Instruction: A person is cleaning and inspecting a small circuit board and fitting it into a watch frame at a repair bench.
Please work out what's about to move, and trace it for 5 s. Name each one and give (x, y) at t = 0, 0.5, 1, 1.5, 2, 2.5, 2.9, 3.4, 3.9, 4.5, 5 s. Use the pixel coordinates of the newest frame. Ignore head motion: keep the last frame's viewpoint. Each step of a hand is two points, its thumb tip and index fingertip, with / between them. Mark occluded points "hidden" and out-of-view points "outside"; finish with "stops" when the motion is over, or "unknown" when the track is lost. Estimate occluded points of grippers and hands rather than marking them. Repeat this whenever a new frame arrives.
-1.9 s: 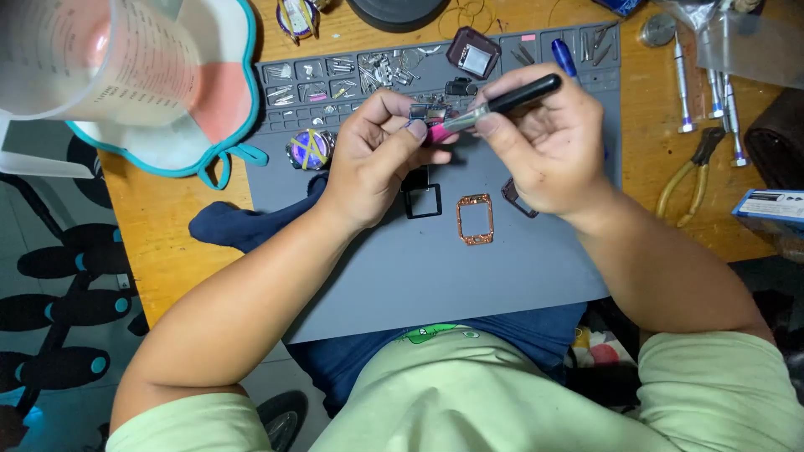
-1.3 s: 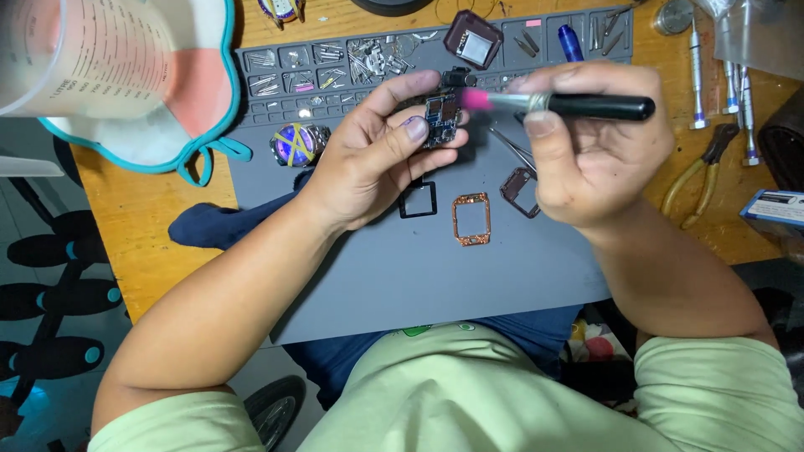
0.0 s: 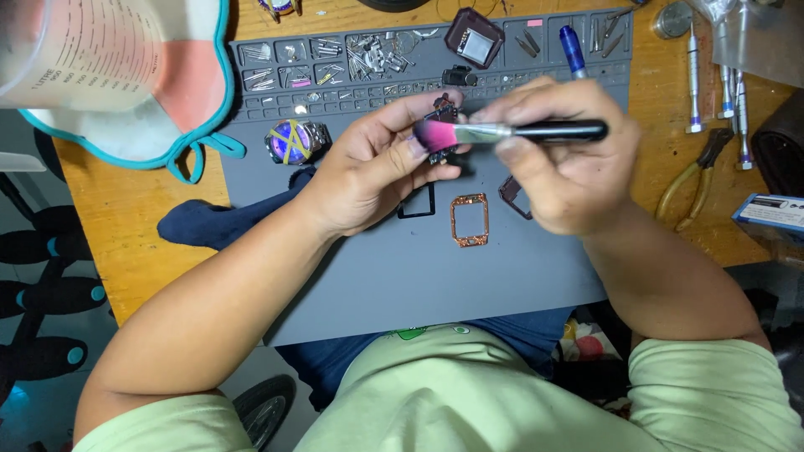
pink-bristled makeup brush: (510, 131) (548, 96) (535, 98) (531, 109) (542, 120) (541, 125) (552, 122) (539, 124) (566, 119) (545, 130) (544, 128)
small blue circuit board: (441, 126) (440, 123) (439, 125) (443, 137) (438, 137) (439, 134) (441, 137) (441, 143) (442, 143) stops
left hand: (424, 147)/(452, 97) (436, 152)/(435, 92) (430, 154)/(436, 94) (433, 161)/(440, 104) (428, 154)/(439, 97) (428, 152)/(440, 92) (425, 150)/(447, 96) (425, 154)/(450, 100) (428, 156)/(453, 102) (425, 158)/(445, 97) (423, 160)/(446, 97)
right hand: (502, 136)/(516, 119) (549, 95)/(560, 76) (520, 97)/(538, 86) (517, 109)/(537, 92) (528, 124)/(548, 103) (522, 126)/(552, 108) (539, 121)/(567, 103) (521, 124)/(549, 107) (552, 117)/(579, 96) (529, 130)/(555, 109) (527, 128)/(558, 110)

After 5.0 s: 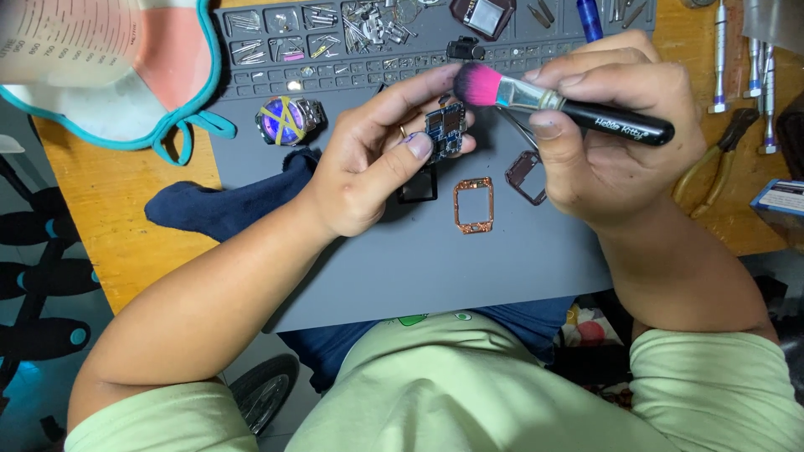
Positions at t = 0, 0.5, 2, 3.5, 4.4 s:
pink-bristled makeup brush: (562, 107) (569, 107) (553, 118) (582, 112) (558, 139)
small blue circuit board: (446, 131) (444, 129) (433, 114) (441, 112) (443, 112)
left hand: (424, 142)/(451, 71) (424, 138)/(451, 75) (414, 121)/(436, 49) (420, 126)/(421, 50) (430, 140)/(435, 59)
right hand: (542, 107)/(579, 87) (550, 107)/(582, 82) (539, 104)/(559, 99) (571, 103)/(598, 89) (542, 138)/(561, 118)

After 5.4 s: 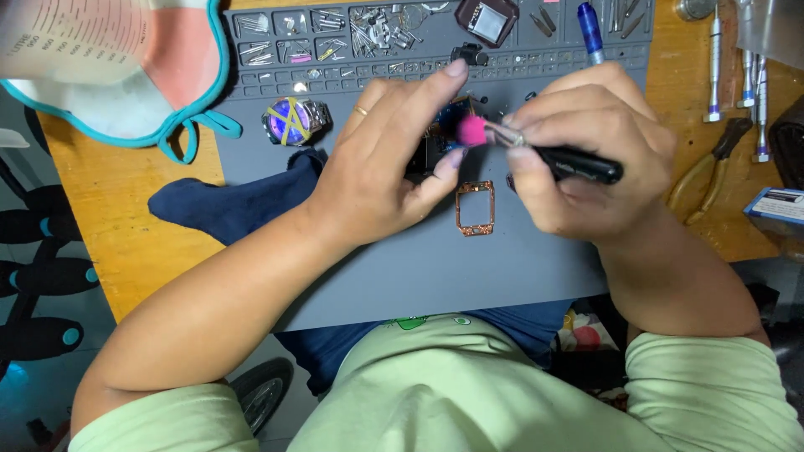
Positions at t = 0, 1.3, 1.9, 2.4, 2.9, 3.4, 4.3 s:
pink-bristled makeup brush: (538, 149) (509, 137) (560, 134) (508, 160) (633, 56) (560, 78) hidden
small blue circuit board: (452, 123) (460, 139) (459, 130) (470, 135) (464, 138) (468, 149) (472, 140)
left hand: (461, 149)/(452, 75) (468, 152)/(444, 79) (467, 155)/(432, 65) (472, 165)/(429, 65) (465, 163)/(443, 72) (442, 153)/(456, 67) (449, 158)/(441, 68)
right hand: (510, 132)/(528, 132) (478, 123)/(495, 122) (529, 118)/(542, 123) (483, 137)/(502, 134) (653, 79)/(662, 39) (547, 102)/(542, 73) (465, 192)/(521, 87)

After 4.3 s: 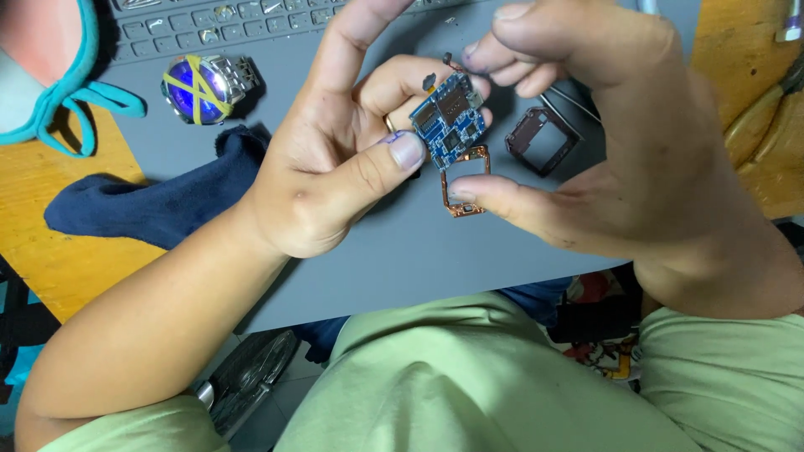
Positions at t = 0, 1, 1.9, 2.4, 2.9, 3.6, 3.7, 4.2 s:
small blue circuit board: (448, 121) (483, 74) (397, 164) (399, 172) (402, 180) stops
copper watch frame: (466, 181) (466, 181) (511, 280) (439, 119) (416, 51) (433, 65) (423, 60) (429, 55)
dark green precision screwdriver: (545, 67) (545, 67) (545, 67) (545, 67) (667, 19) hidden hidden outside
left hand: (415, 150)/outside (477, 229)/(454, 141) (484, 289)/(511, 288) (441, 203)/(416, 74) (354, 107)/outside (384, 149)/outside (371, 141)/outside (387, 143)/outside
right hand: (446, 186)/(524, 26) (476, 115)/outside (417, 194)/(367, 125) (566, 63)/(573, 9) (641, 36)/outside unknown

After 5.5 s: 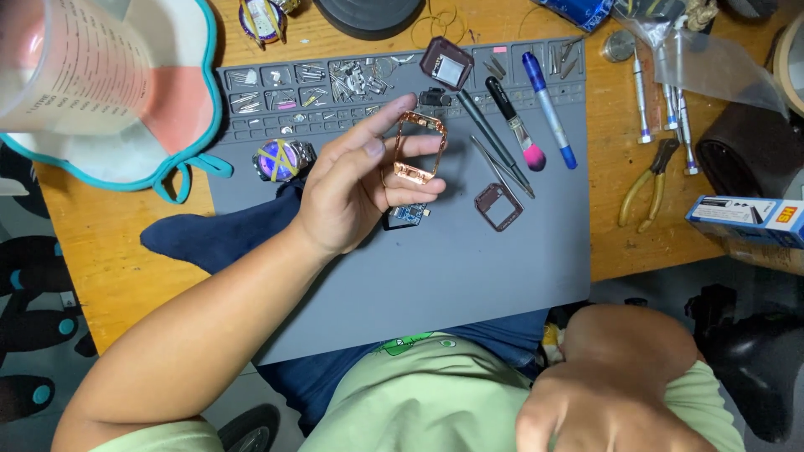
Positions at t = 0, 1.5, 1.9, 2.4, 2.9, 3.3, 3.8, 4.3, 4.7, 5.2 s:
pink-bristled makeup brush: (514, 122) (571, 91) (512, 147) (529, 131) (530, 99) (517, 101) (501, 103) stops
copper watch frame: (418, 148) (433, 138) (435, 152) (432, 146) (427, 154) (429, 159) (431, 166) (433, 172) (428, 189) (423, 191)
dark green precision screwdriver: (492, 138) (492, 138) (492, 138) (492, 138) (492, 138) (494, 120) (494, 132) (566, 98) (516, 105) (521, 164)
left hand: (383, 147)/(409, 100) (405, 147)/(421, 97) (416, 153)/(433, 109) (412, 151)/(433, 108) (406, 147)/(436, 118) (408, 152)/(439, 123) (409, 158)/(444, 134) (412, 164)/(457, 148) (424, 160)/(452, 178) (419, 168)/(441, 170)
right hand: (627, 450)/(620, 422) (559, 98)/(575, 78) (498, 156)/(519, 139) (512, 141)/(529, 128) (505, 116)/(524, 84) (483, 136)/(490, 95) (483, 138)/(481, 117) (617, 95)/(559, 115) (573, 130)/(517, 124) (492, 190)/(465, 167)

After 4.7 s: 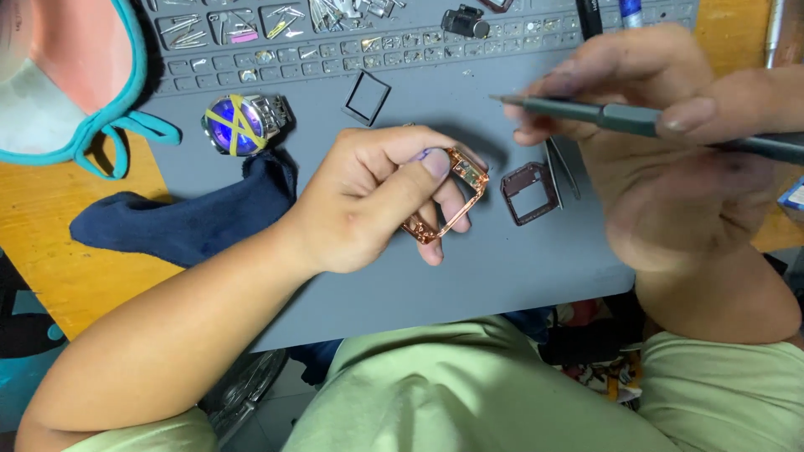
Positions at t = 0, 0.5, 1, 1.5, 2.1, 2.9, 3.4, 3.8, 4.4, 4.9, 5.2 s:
copper watch frame: (446, 196) (438, 202) (437, 197) (438, 200) (437, 201) (434, 195) (433, 194) (433, 194) (434, 196) (433, 195) (451, 222)
dark green precision screwdriver: (653, 123) (611, 192) (606, 196) (609, 193) (593, 177) (582, 171) (569, 161) (568, 159) (569, 161) (568, 165) (588, 156)
left hand: (442, 156)/(483, 177) (435, 168)/(468, 167) (432, 164)/(461, 165) (431, 167)/(463, 171) (432, 166)/(463, 173) (429, 161)/(465, 168) (429, 161)/(463, 171) (426, 161)/(465, 166) (427, 162)/(463, 171) (427, 160)/(463, 166) (453, 198)/(473, 204)
right hand: (747, 163)/(607, 107) (543, 198)/(503, 156) (545, 200)/(484, 153) (539, 193)/(485, 159) (529, 182)/(497, 145) (511, 169)/(488, 135) (509, 142)/(484, 134) (510, 146)/(484, 132) (513, 157)/(489, 139) (509, 153)/(491, 136) (615, 170)/(596, 135)

